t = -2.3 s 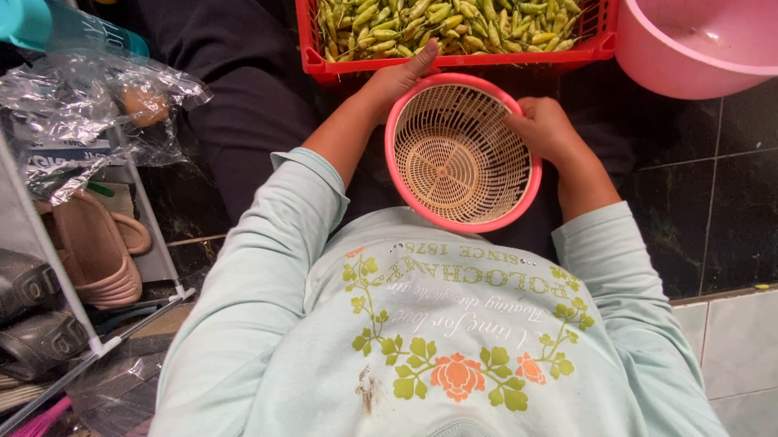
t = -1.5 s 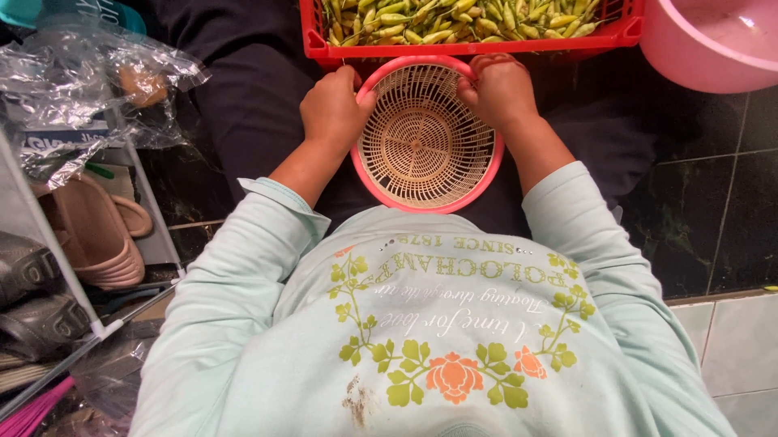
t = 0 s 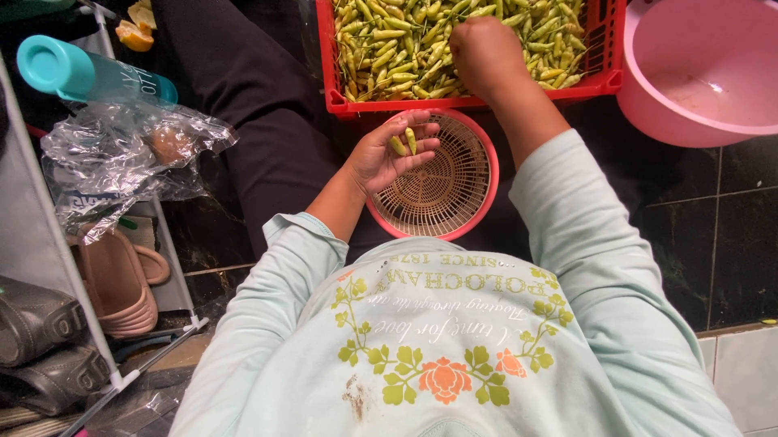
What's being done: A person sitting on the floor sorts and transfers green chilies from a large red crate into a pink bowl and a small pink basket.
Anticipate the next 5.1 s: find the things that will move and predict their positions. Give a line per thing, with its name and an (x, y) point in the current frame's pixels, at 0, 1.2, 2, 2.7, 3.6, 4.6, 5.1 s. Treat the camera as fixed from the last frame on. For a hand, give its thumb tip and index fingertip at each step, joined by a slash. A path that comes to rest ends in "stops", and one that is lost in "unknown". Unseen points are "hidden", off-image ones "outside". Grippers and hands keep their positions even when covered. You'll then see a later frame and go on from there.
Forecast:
left hand: (404, 124)/(427, 114) (424, 142)/(429, 132) (427, 153)/(419, 135) (407, 137)/(422, 136) (428, 158)/(423, 147) (433, 160)/(432, 153) (418, 140)/(427, 134)
right hand: (462, 47)/(460, 47) (450, 147)/(445, 141) (428, 133)/(430, 135) (442, 72)/(431, 66) (429, 143)/(431, 144) (445, 132)/(447, 133) (476, 85)/(481, 80)

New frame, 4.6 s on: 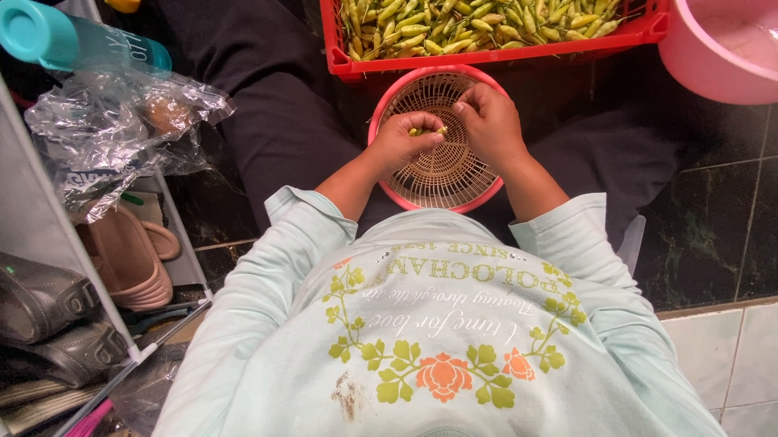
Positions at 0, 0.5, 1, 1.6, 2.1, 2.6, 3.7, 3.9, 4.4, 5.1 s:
handful of green chilies: (423, 131) (419, 127) (411, 136) (411, 123) (414, 126) (422, 135) (409, 146) (411, 145) (415, 154) (411, 149)
left hand: (441, 138)/(441, 130) (425, 116)/(436, 109) (425, 118)/(430, 115) (432, 116)/(431, 112) (436, 125)/(432, 121) (438, 130)/(438, 125) (417, 124)/(425, 120) (421, 121)/(433, 114) (427, 124)/(428, 126) (420, 120)/(426, 120)
right hand: (455, 108)/(457, 109) (490, 55)/(495, 50) (483, 20)/(490, 19) (445, 104)/(446, 102) (449, 114)/(451, 113) (452, 116)/(451, 117) (404, 52)/(398, 45) (403, 37)/(407, 31) (431, 129)/(432, 125) (443, 123)/(440, 115)

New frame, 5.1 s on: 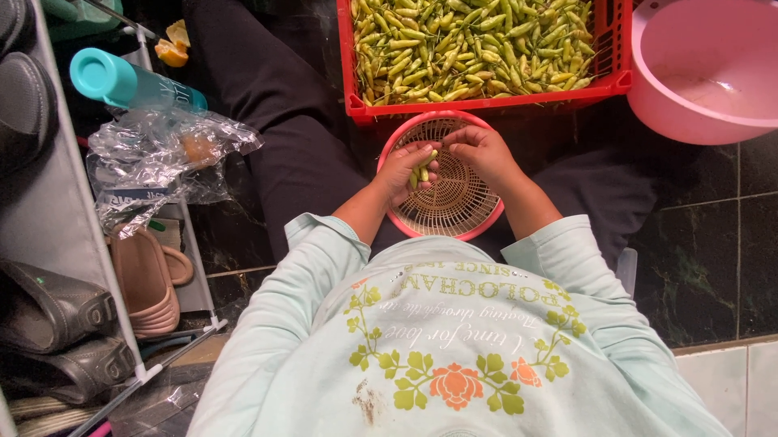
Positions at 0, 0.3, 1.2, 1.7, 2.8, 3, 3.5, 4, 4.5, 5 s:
right hand: (451, 148)/(448, 141) (453, 118)/(448, 111) (459, 75)/(447, 64) (456, 100)/(453, 100) (463, 137)/(455, 128) (481, 75)/(477, 68) (482, 51)/(483, 46) (446, 145)/(451, 143) (468, 152)/(468, 150) (466, 68)/(478, 66)

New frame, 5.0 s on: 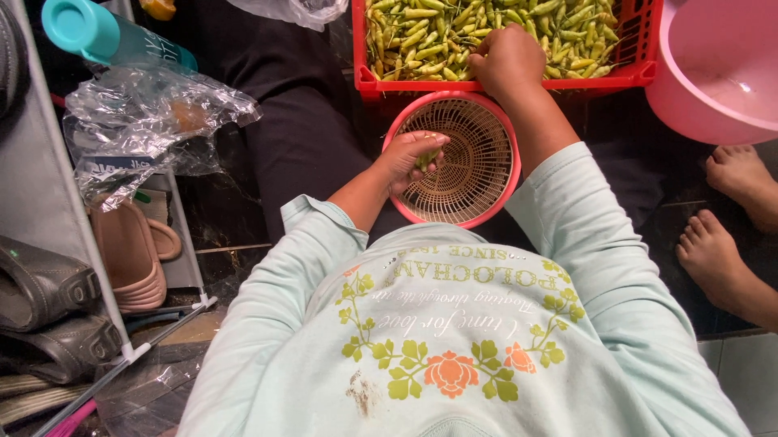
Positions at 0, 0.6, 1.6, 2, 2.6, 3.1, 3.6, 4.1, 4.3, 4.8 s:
handful of green chilies: (425, 158) (426, 156) (425, 149) (429, 145) (434, 156) (421, 143) (417, 148) (429, 153) (431, 154) (438, 191)
left hand: (439, 140)/(446, 140) (439, 141)/(446, 141) (434, 131)/(445, 124) (437, 130)/(440, 125) (453, 155)/(453, 149) (421, 120)/(432, 127) (422, 124)/(429, 126) (445, 141)/(446, 133) (446, 142)/(449, 136) (454, 197)/(457, 185)
right hand: (472, 60)/(484, 58) (473, 50)/(482, 52) (492, 57)/(499, 51) (477, 87)/(479, 84) (464, 141)/(465, 144) (489, 57)/(487, 46) (510, 56)/(505, 47) (469, 120)/(469, 116) (468, 132)/(468, 126) (472, 179)/(470, 180)

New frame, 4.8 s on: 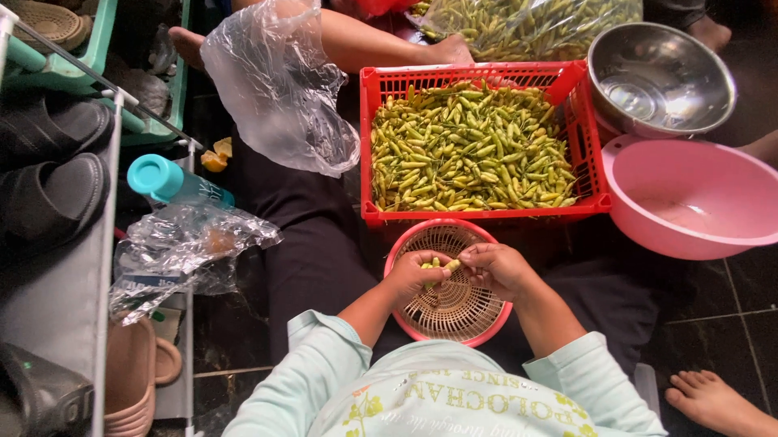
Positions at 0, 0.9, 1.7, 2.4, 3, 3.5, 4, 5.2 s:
pink plastic bowl: (690, 197) (690, 197) (690, 197) (690, 197) (690, 197) (690, 197) (690, 197) (533, 186)
handful of green chilies: (433, 268) (421, 256) (427, 261) (424, 255) (426, 256) (429, 263) (430, 259) (511, 210)
left hand: (448, 274)/(449, 262) (427, 240)/(431, 234) (431, 242)/(438, 240) (422, 238)/(434, 232) (424, 239)/(442, 230) (442, 253)/(442, 249) (436, 246)/(444, 242) (485, 206)/(493, 196)
right hand: (463, 256)/(462, 257) (489, 173)/(493, 173) (455, 260)/(450, 255) (472, 173)/(475, 166) (460, 202)/(461, 204) (451, 241)/(455, 247) (599, 209)/(623, 167) (571, 270)/(554, 258)

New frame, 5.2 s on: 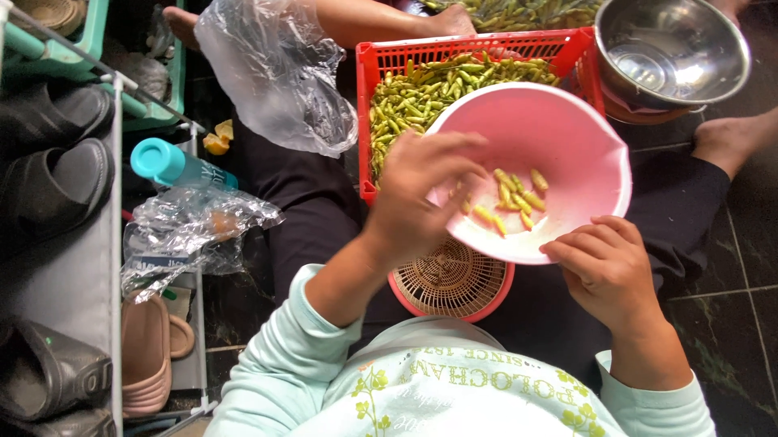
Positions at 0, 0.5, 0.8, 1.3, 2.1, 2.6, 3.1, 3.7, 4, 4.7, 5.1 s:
pink plastic bowl: (528, 172) (455, 115) (400, 117) (376, 108) (323, 86) (299, 109) (282, 144) (282, 120) (285, 116) (287, 84) (284, 79)
red crate of green chilies: (474, 80) (472, 118) (485, 116) (476, 125) (464, 124) stops
handful of green chilies: (508, 199) (454, 147) (406, 145) (387, 137) (337, 116) (315, 124) (285, 164) (291, 137) (296, 140) (294, 106) (291, 99)
left hand: (476, 191)/(483, 180) (374, 184)/(366, 170) (391, 198)/(382, 199) (384, 186)/(384, 186) (298, 146)/(267, 132) (288, 176)/(258, 171) (284, 204)/(251, 201) (284, 188)/(271, 186) (285, 179)/(260, 178) (263, 137)/(238, 127) (261, 130)/(236, 118)
right hand: (567, 261)/(550, 248) (491, 189)/(487, 193) (444, 184)/(437, 184) (425, 177)/(420, 179) (359, 152)/(355, 155) (332, 157)/(334, 158) (325, 205)/(324, 202) (427, 152)/(427, 139) (453, 135)/(446, 129) (453, 151)/(459, 145) (440, 167)/(445, 161)

